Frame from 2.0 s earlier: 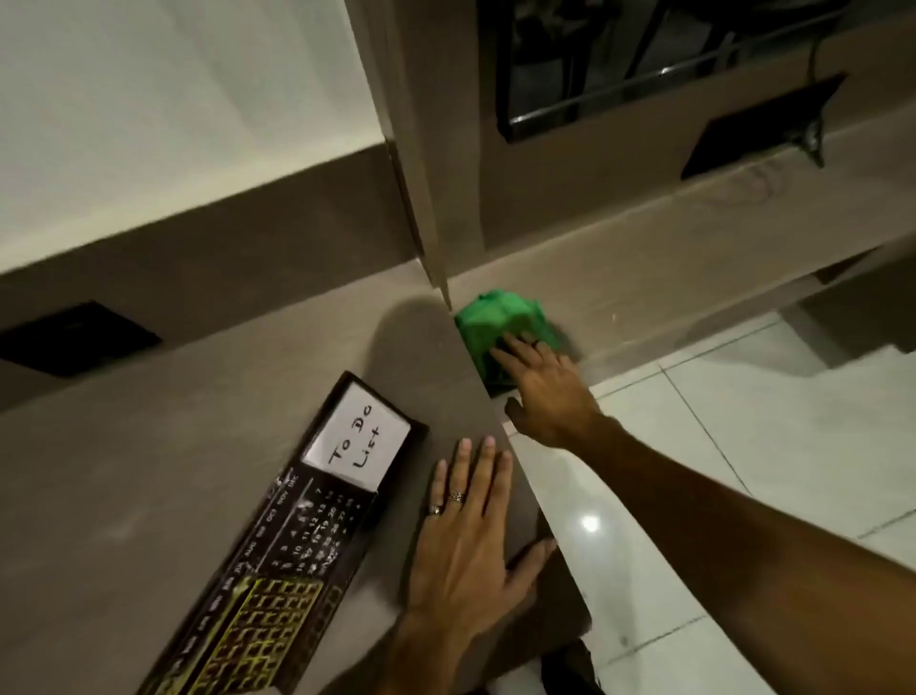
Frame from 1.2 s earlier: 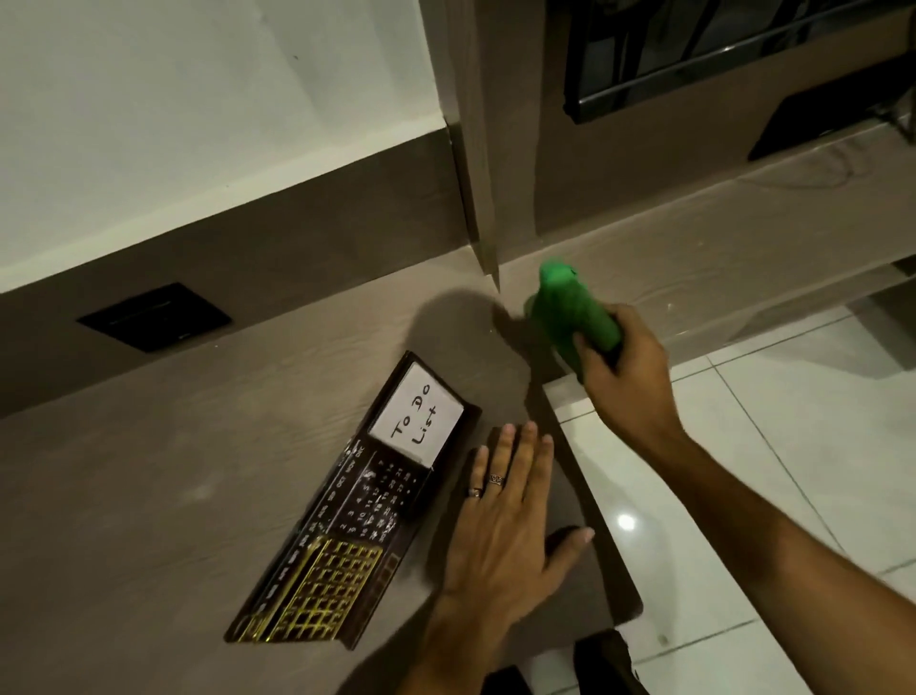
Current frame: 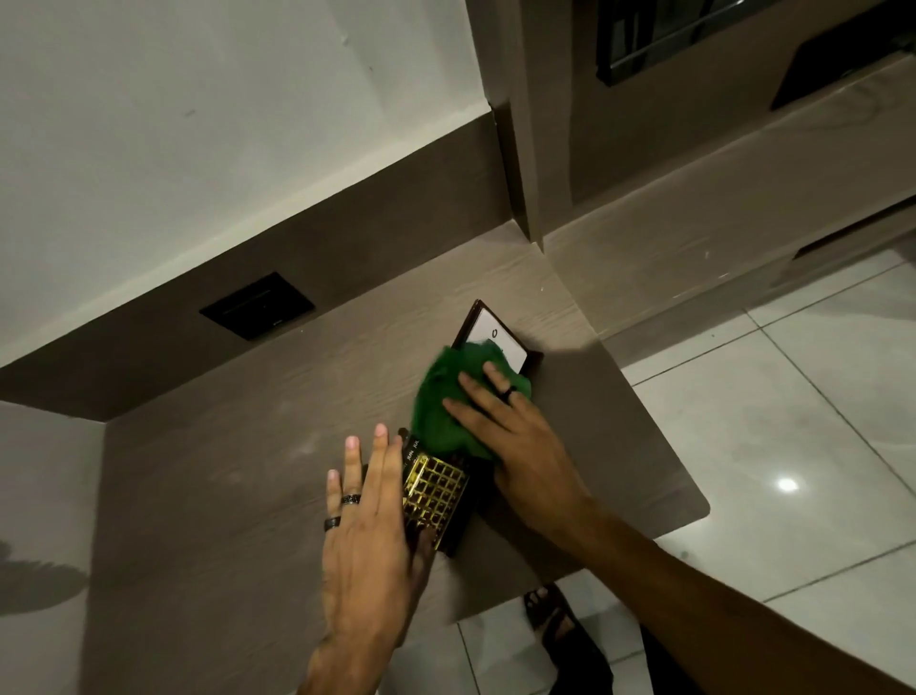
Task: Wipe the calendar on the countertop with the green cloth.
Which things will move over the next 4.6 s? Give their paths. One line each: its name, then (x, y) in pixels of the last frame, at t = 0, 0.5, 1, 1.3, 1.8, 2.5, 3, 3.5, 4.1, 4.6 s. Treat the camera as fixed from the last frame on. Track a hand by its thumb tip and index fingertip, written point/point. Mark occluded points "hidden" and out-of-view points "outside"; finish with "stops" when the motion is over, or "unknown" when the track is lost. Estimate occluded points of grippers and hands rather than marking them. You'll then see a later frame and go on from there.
green cloth: (464, 394) (487, 432) (487, 460) (533, 379) (532, 379) (514, 443) (425, 480) (471, 342) (485, 328) (534, 348)
left hand: (431, 523)/(384, 426) (437, 526)/(391, 428) (436, 527)/(391, 428) (433, 533)/(383, 428) (435, 512)/(375, 430) (443, 509)/(381, 428) (432, 516)/(369, 450) (427, 523)/(366, 445) (425, 521)/(363, 444) (436, 517)/(374, 448)
right hand: (501, 447)/(453, 393) (522, 492)/(470, 435) (512, 520)/(464, 484) (564, 430)/(518, 386) (553, 422)/(512, 377) (527, 501)/(481, 438) (463, 538)/(399, 492) (496, 396)/(444, 359) (514, 376)/(483, 307) (567, 402)/(521, 346)

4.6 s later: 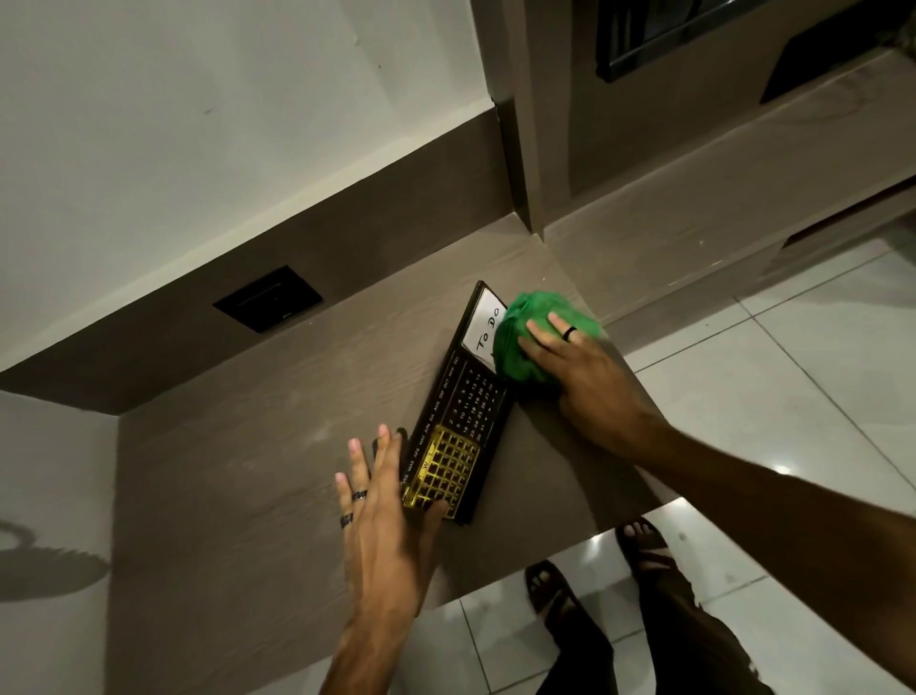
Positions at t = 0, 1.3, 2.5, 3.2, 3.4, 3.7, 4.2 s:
green cloth: (538, 334) (545, 352) (536, 325) (484, 469) (517, 371) (507, 411) (493, 459)
right hand: (571, 385)/(526, 332) (556, 357)/(555, 323) (568, 354)/(549, 302) (505, 505)/(476, 484) (542, 390)/(513, 366) (527, 439)/(502, 414) (512, 509)/(482, 472)

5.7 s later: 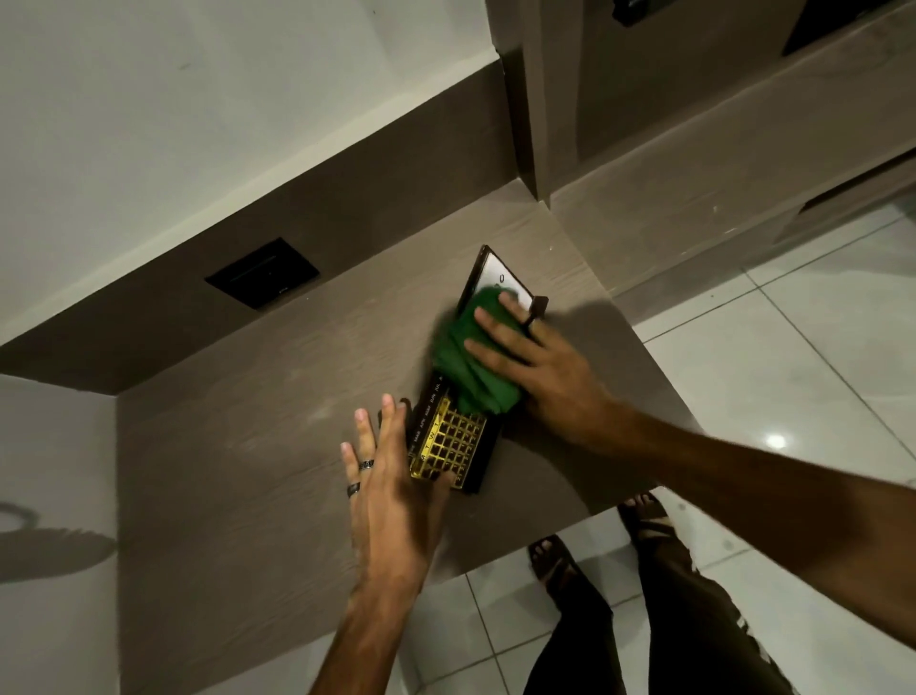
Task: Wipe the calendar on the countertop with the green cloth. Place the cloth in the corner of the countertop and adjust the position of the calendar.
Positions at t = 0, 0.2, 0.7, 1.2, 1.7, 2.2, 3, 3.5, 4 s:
green cloth: (481, 350) (471, 310) (474, 433) (549, 380) (655, 233) (615, 241) stops
brown desk calendar with to-do list panel: (467, 371) (467, 371) (467, 371) (467, 371) (467, 371) (467, 371) (470, 363) (410, 379) (362, 327)
left hand: (450, 473)/(395, 400) (453, 473)/(397, 399) (456, 480)/(395, 394) (448, 473)/(388, 405) (626, 410)/(562, 343) (644, 402)/(600, 339) (514, 468)/(465, 377) (383, 448)/(327, 389) (327, 396)/(282, 327)
right hand: (501, 377)/(473, 334) (498, 328)/(465, 292) (506, 474)/(464, 413) (598, 409)/(548, 358) (666, 262)/(661, 221) (632, 284)/(614, 235) (526, 364)/(530, 272) (507, 366)/(506, 330) (459, 327)/(459, 300)

